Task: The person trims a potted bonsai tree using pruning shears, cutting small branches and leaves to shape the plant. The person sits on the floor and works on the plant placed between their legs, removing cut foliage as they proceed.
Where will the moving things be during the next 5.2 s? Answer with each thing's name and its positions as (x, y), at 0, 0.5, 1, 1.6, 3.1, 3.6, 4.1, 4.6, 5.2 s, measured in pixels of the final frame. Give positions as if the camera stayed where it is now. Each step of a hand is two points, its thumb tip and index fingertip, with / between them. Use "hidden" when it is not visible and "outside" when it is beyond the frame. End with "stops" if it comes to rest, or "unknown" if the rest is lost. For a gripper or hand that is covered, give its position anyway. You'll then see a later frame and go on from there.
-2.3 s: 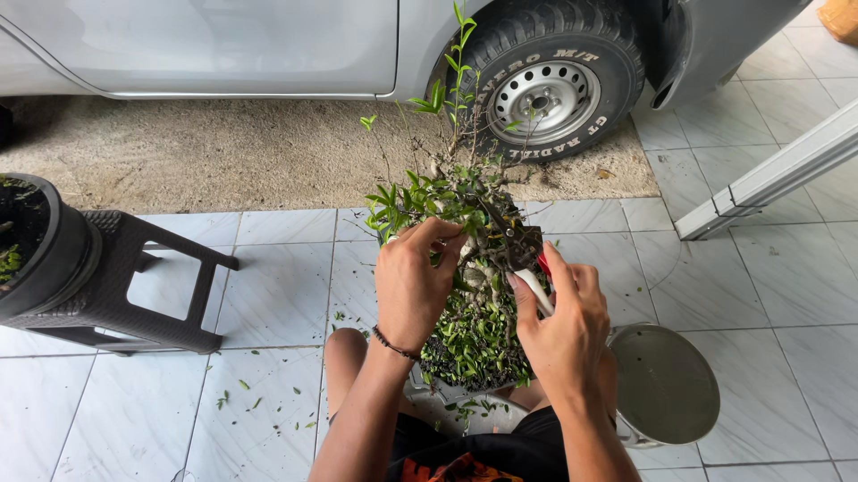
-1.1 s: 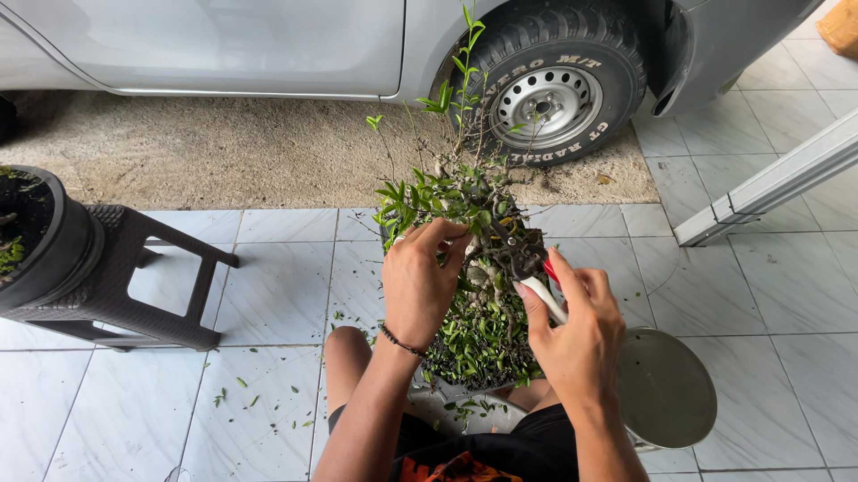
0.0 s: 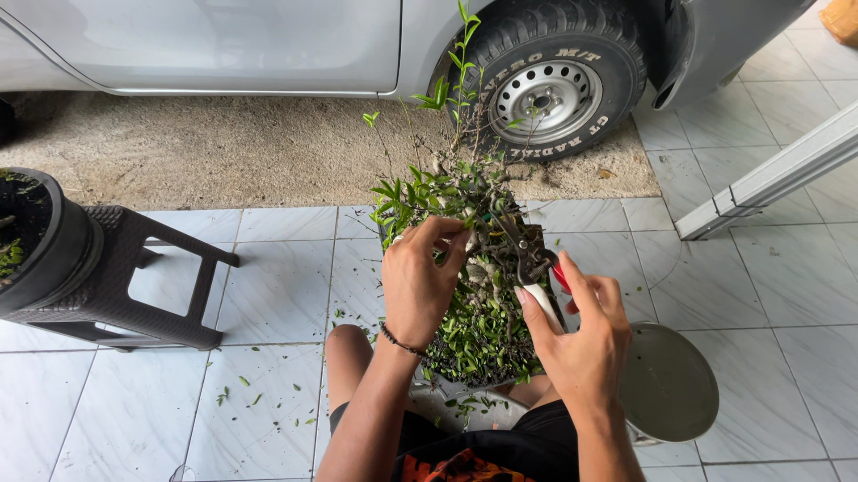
pruning shears with red and white handles: (534, 270) (520, 272) (530, 272) (511, 270) (518, 299) (521, 299) (532, 293) (512, 314) (520, 322)
left hand: (469, 236)/(462, 232) (470, 235)/(463, 229) (471, 235)/(464, 232) (464, 236)/(465, 229) (465, 293)/(455, 263) (473, 292)/(458, 253) (475, 296)/(457, 259) (456, 298)/(449, 266) (453, 304)/(442, 271)
right hand: (524, 295)/(561, 254) (513, 295)/(540, 253) (517, 295)/(554, 257) (523, 287)/(514, 275) (522, 313)/(540, 276) (526, 317)/(543, 276) (537, 312)/(559, 272) (519, 326)/(534, 291) (524, 337)/(546, 303)

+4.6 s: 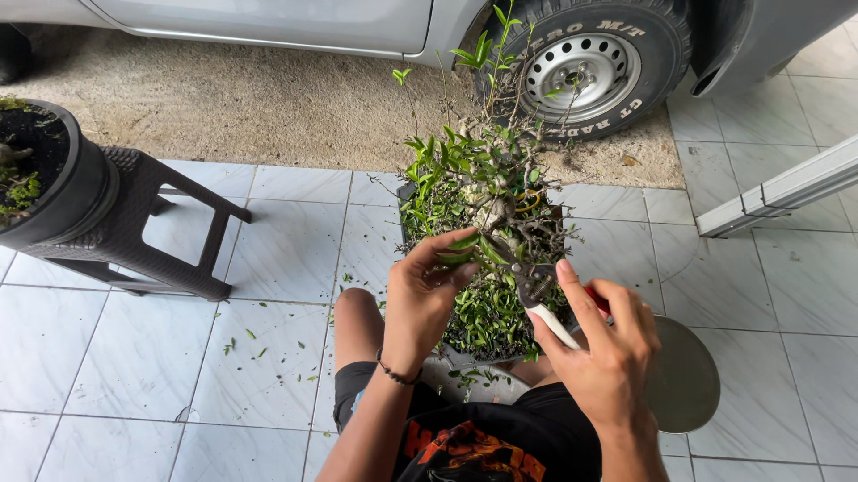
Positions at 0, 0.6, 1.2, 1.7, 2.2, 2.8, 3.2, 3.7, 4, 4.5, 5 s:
pruning shears with red and white handles: (535, 288) (542, 297) (531, 297) (540, 298) (530, 301) (524, 299) (531, 300) (523, 301) (522, 300) (563, 306) (531, 248)
left hand: (478, 267)/(474, 233) (476, 273)/(467, 238) (473, 269)/(463, 236) (472, 273)/(461, 235) (459, 275)/(459, 239) (446, 270)/(455, 240) (445, 273)/(452, 241) (449, 268)/(446, 242) (449, 268)/(449, 250) (352, 224)/(345, 205) (497, 253)/(501, 214)
right hand: (540, 301)/(562, 266) (544, 313)/(572, 280) (534, 312)/(560, 280) (540, 310)/(570, 282) (531, 313)/(560, 284) (527, 312)/(550, 284) (536, 313)/(559, 289) (531, 310)/(548, 292) (532, 310)/(543, 293) (553, 323)/(595, 292) (527, 267)/(555, 232)

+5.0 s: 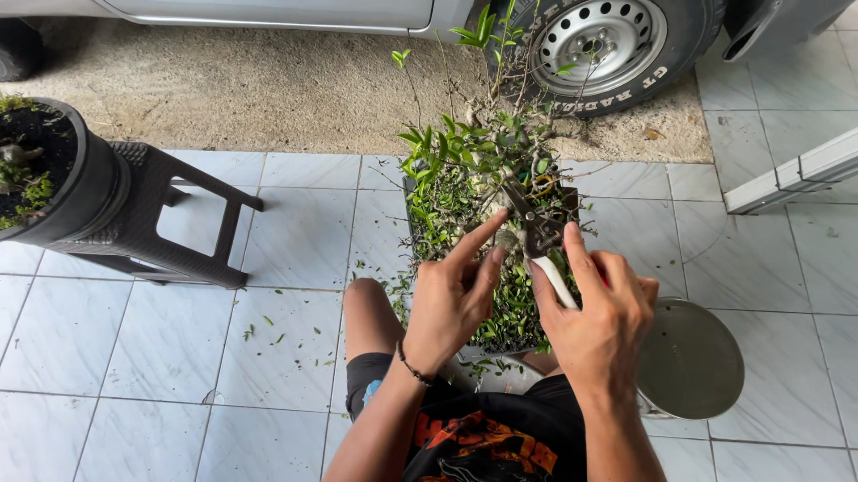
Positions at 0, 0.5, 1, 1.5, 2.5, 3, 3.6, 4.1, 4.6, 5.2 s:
pruning shears with red and white handles: (539, 246) (530, 238) (529, 250) (523, 236) (537, 230) (539, 235) (539, 236) (541, 236) (570, 219) (554, 215)
left hand: (501, 255)/(506, 211) (493, 259)/(506, 207) (487, 265)/(505, 218) (486, 263)/(501, 202) (497, 263)/(516, 200) (492, 268)/(511, 209) (493, 271)/(514, 208) (497, 268)/(514, 207) (510, 217)/(507, 202) (487, 233)/(487, 216)
right hand: (535, 265)/(565, 229) (522, 263)/(554, 227) (526, 269)/(552, 237) (515, 257)/(549, 223) (525, 260)/(561, 224) (523, 258)/(568, 226) (522, 256)/(564, 227) (525, 255)/(565, 227) (566, 249)/(594, 197) (551, 241)/(576, 194)

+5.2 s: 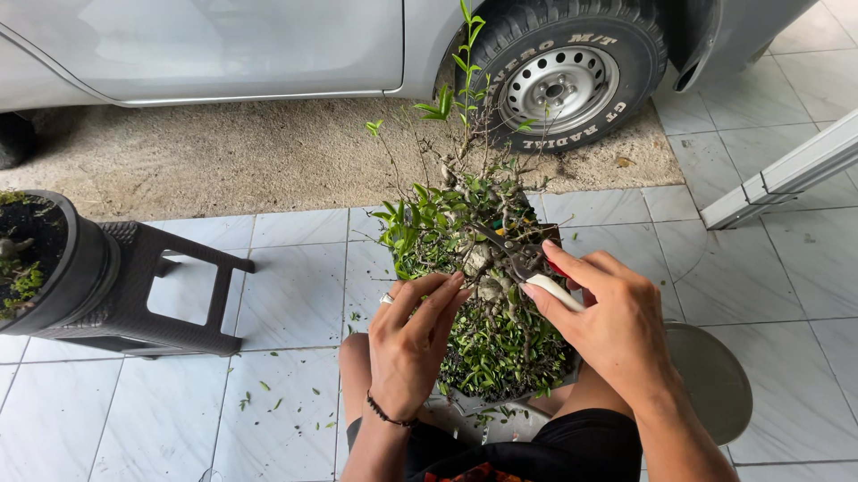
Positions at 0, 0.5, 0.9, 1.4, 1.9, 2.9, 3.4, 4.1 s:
pruning shears with red and white handles: (528, 265) (522, 262) (531, 259) (516, 261) (529, 306) (491, 278) (492, 274) (492, 265)
left hand: (465, 292)/(463, 277) (472, 301)/(467, 284) (473, 306)/(471, 287) (481, 308)/(480, 288) (428, 232)/(422, 220) (420, 257)/(423, 239) (431, 271)/(423, 274) (446, 228)/(427, 203)
right hand: (529, 291)/(547, 244) (526, 289)/(541, 240) (543, 286)/(546, 236) (529, 289)/(527, 242) (526, 332)/(545, 293) (486, 300)/(506, 266) (494, 304)/(512, 256) (496, 295)/(509, 255)

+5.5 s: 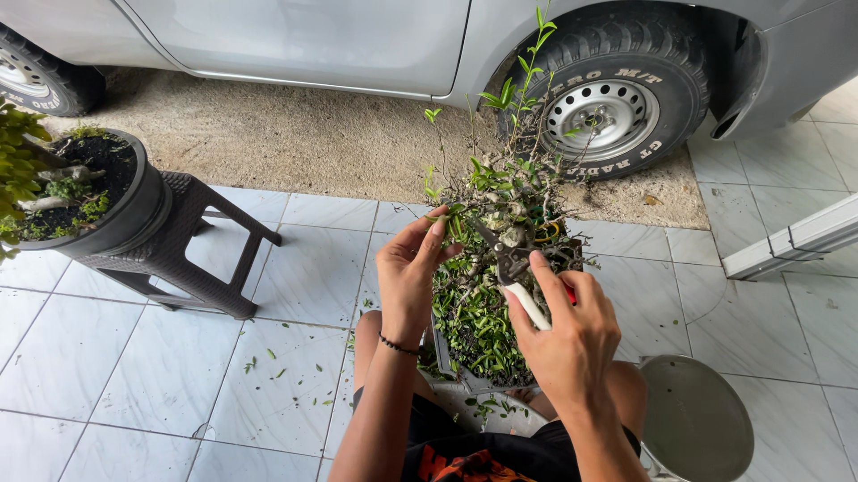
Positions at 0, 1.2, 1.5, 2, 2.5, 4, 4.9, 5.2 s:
pruning shears with red and white handles: (513, 268) (502, 267) (503, 266) (503, 267) (508, 254) (504, 248) (505, 251) (498, 248)
left hand: (440, 228)/(444, 214) (442, 234)/(444, 216) (440, 233)/(448, 222) (429, 228)/(430, 216) (459, 206)/(444, 185) (459, 202)/(457, 190) (462, 184)/(455, 166) (456, 185)/(457, 177)
right hand: (513, 290)/(534, 256) (503, 289)/(521, 252) (499, 288)/(518, 256) (504, 289)/(524, 255) (505, 273)/(527, 240) (498, 270)/(523, 239) (500, 276)/(528, 242) (491, 272)/(519, 239)

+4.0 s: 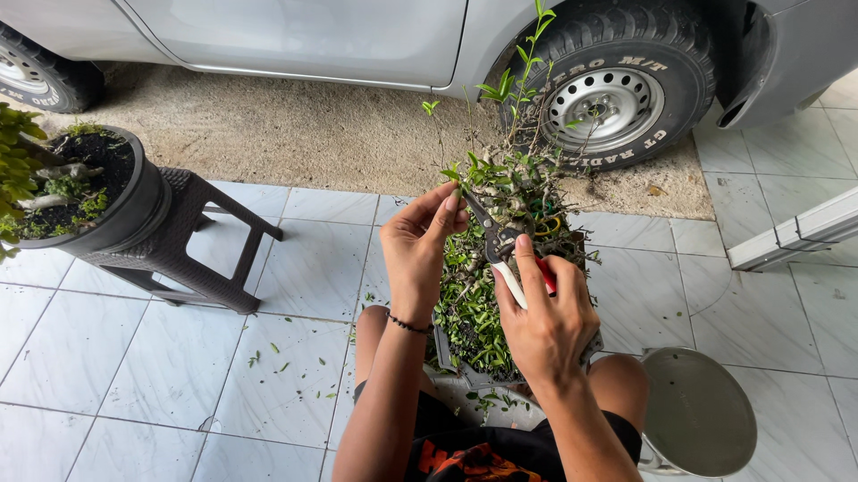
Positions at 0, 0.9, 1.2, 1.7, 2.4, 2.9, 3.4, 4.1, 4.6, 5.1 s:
pruning shears with red and white handles: (501, 246) (503, 249) (496, 247) (533, 272) (519, 235) (523, 239) (524, 237) (518, 232) (528, 243) (542, 271)
left hand: (455, 199)/(454, 186) (458, 181)/(451, 163) (451, 183)/(453, 174) (464, 200)/(459, 185) (471, 191)/(470, 178) (479, 182)/(469, 173) (472, 178)/(467, 174) (463, 177)/(459, 169) (475, 179)/(465, 157) (470, 184)/(458, 172)
right hand: (496, 269)/(520, 238) (497, 274)/(526, 240) (488, 271)/(516, 237) (530, 298)/(556, 261) (510, 253)/(537, 226) (515, 261)/(544, 233) (515, 259)/(545, 232) (509, 255)/(535, 223) (520, 264)/(550, 235) (534, 291)/(567, 263)

